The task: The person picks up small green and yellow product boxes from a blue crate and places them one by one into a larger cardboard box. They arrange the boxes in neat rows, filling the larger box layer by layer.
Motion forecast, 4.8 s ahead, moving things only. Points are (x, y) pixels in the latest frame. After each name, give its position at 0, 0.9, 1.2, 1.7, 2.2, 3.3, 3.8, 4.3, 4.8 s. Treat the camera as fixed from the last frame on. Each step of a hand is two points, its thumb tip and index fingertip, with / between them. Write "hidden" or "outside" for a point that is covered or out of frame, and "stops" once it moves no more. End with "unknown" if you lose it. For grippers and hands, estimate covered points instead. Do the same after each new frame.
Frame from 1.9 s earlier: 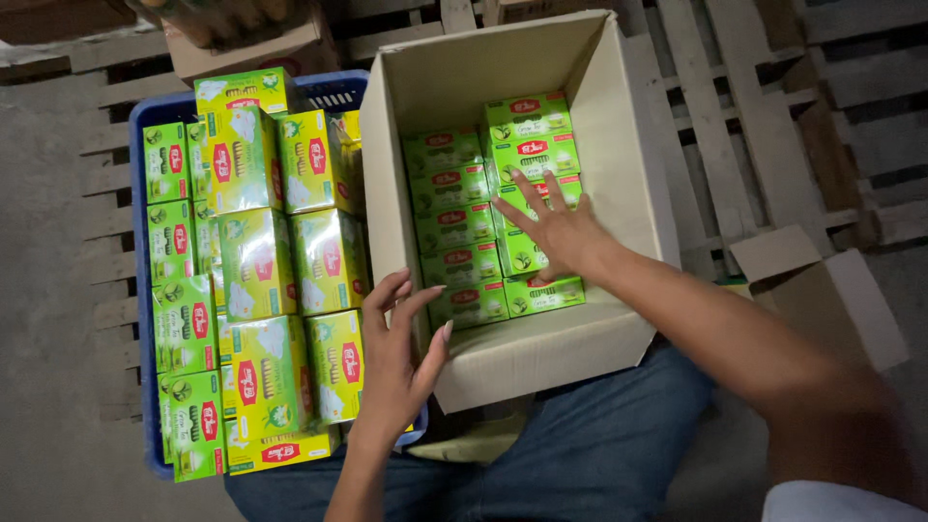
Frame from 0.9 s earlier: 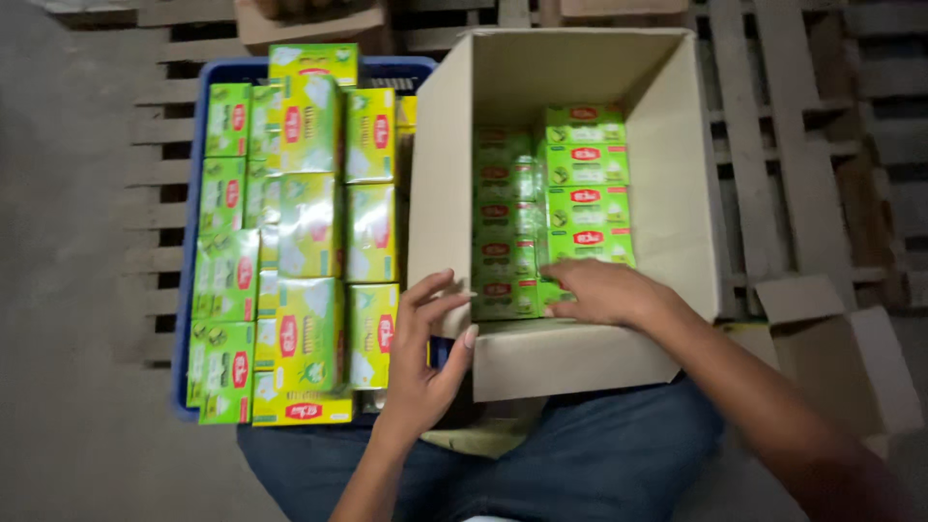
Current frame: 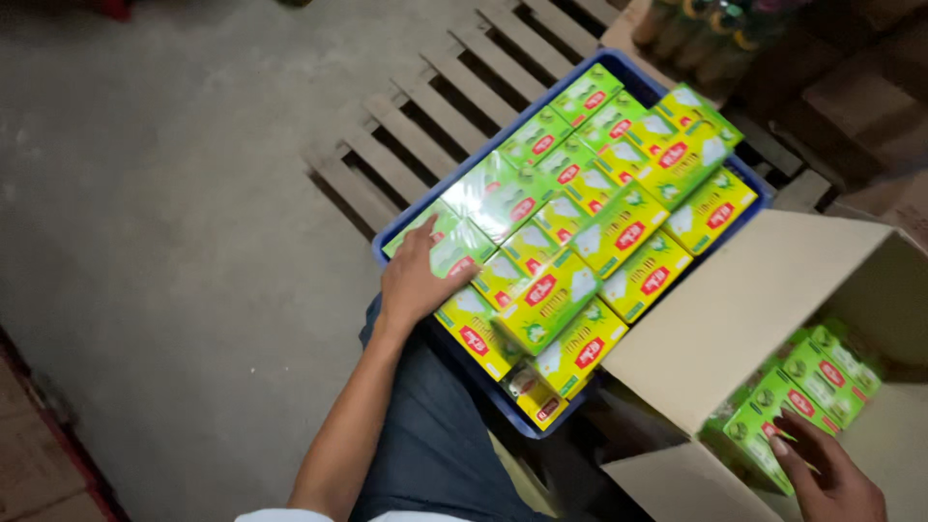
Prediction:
small green tea box: (448, 249) (489, 234) (485, 241) (756, 407) (814, 471) (720, 466) (752, 469) (773, 481) (773, 481)
left hand: (479, 276)/(436, 223) (507, 252)/(479, 235) (487, 251)/(441, 210) (738, 435)/(678, 344) (724, 488)/(749, 449) (674, 481)/(691, 465) (674, 479)/(689, 464) (676, 478)/(691, 463) (675, 475)/(683, 462)
right hand: (777, 447)/(781, 423) (762, 500)/(763, 498) (782, 465)/(785, 451) (676, 481)/(797, 429) (810, 476)/(819, 478) (695, 481)/(714, 484) (694, 466)/(664, 424) (667, 457)/(656, 420) (683, 407)/(703, 377)

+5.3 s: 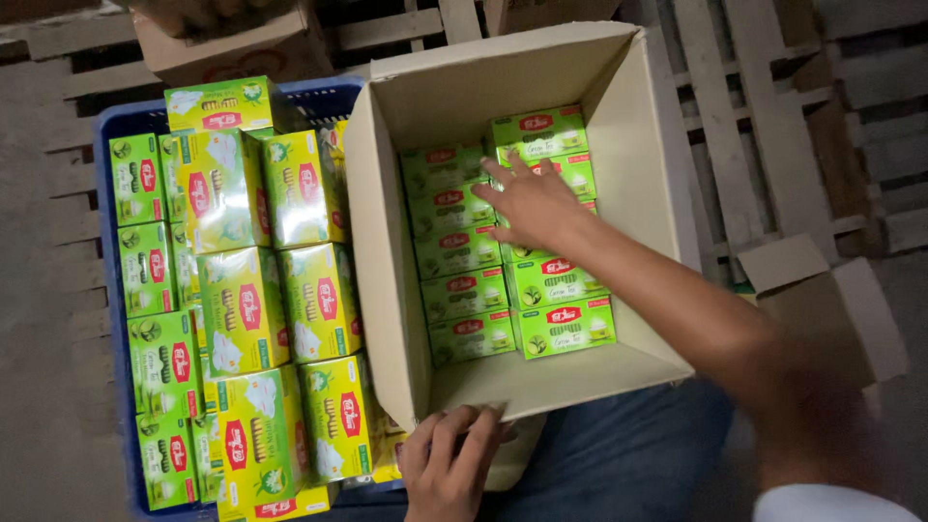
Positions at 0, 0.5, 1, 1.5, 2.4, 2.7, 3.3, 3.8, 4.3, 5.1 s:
large open cardboard box: (515, 225) (521, 224) (532, 239) (566, 229) (609, 223) (600, 230) (594, 233) (591, 240) (591, 239) (569, 226)
left hand: (509, 431)/(498, 413) (515, 433)/(502, 415) (432, 364)/(362, 317) (459, 372)/(418, 300) (502, 334)/(478, 274) (494, 346)/(453, 283) (491, 348)/(453, 280) (483, 360)/(442, 296) (609, 421)/(594, 384) (602, 410)/(559, 351)
right hand: (494, 244)/(478, 193) (617, 252)/(664, 202) (656, 254)/(659, 224) (707, 242)/(697, 217) (737, 244)/(731, 219) (732, 241)/(724, 214) (723, 244)/(716, 218) (739, 259)/(731, 228) (721, 166)/(704, 136) (732, 179)/(736, 139)

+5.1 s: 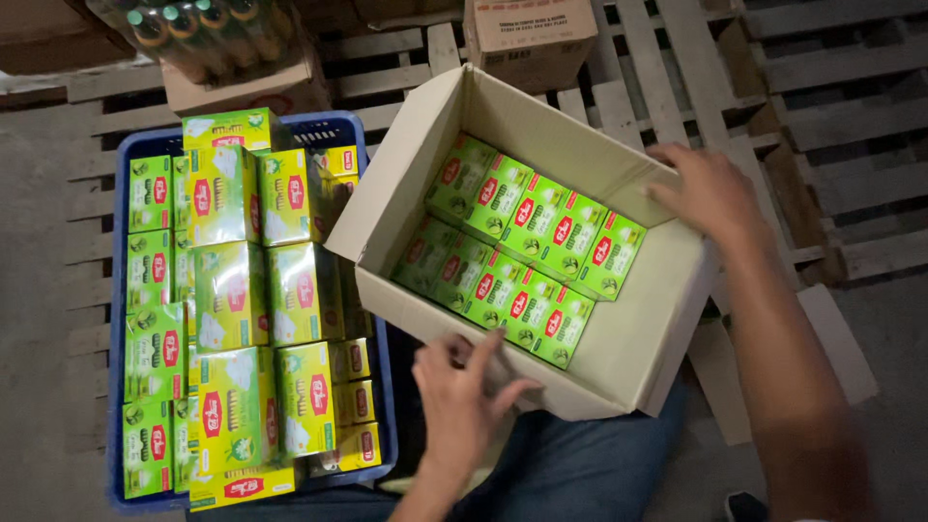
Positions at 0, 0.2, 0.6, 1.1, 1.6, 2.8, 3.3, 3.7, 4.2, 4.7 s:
large open cardboard box: (525, 244) (520, 240) (520, 240) (518, 233) (534, 244) (532, 214) (529, 217) (532, 212) (528, 205) (531, 200)
left hand: (538, 391)/(500, 337) (513, 360)/(475, 331) (514, 358)/(481, 335) (515, 366)/(474, 328) (380, 241)/(379, 208) (409, 291)/(393, 249) (412, 277)/(390, 241) (425, 306)/(404, 255) (431, 294)/(397, 254) (451, 316)/(413, 269)
right hand: (650, 197)/(653, 167) (657, 194)/(666, 184) (656, 190)/(664, 176) (663, 184)/(687, 150) (641, 334)/(657, 310) (674, 223)/(673, 186) (666, 248)/(679, 236) (683, 215)/(682, 215) (680, 199)/(687, 197) (684, 182)/(676, 199)

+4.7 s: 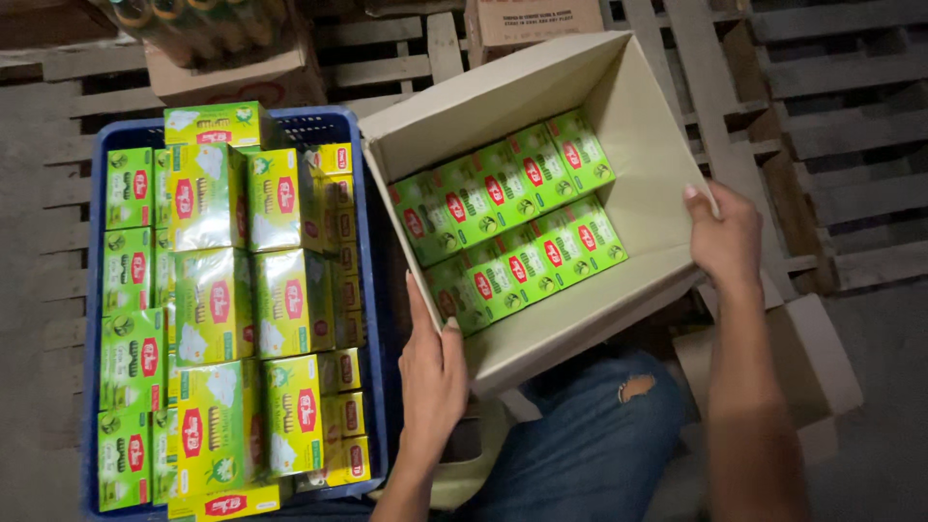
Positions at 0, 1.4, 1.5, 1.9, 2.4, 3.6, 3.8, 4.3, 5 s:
large open cardboard box: (534, 210) (549, 204) (555, 204) (560, 232) (553, 230) (539, 246) (546, 245) (529, 233) (531, 236)
left hand: (448, 333)/(408, 281) (415, 255)/(413, 251) (425, 279)/(424, 274) (460, 330)/(440, 303) (464, 343)/(442, 289) (450, 353)/(431, 282) (452, 365)/(439, 298) (441, 352)/(423, 283) (458, 356)/(425, 290)
right hand: (693, 196)/(683, 212) (645, 277)/(675, 206) (655, 268)/(678, 195) (671, 259)/(679, 192) (667, 253)/(665, 187) (650, 242)/(650, 254) (659, 247)/(652, 256) (642, 226)/(638, 225) (649, 241)/(651, 253)

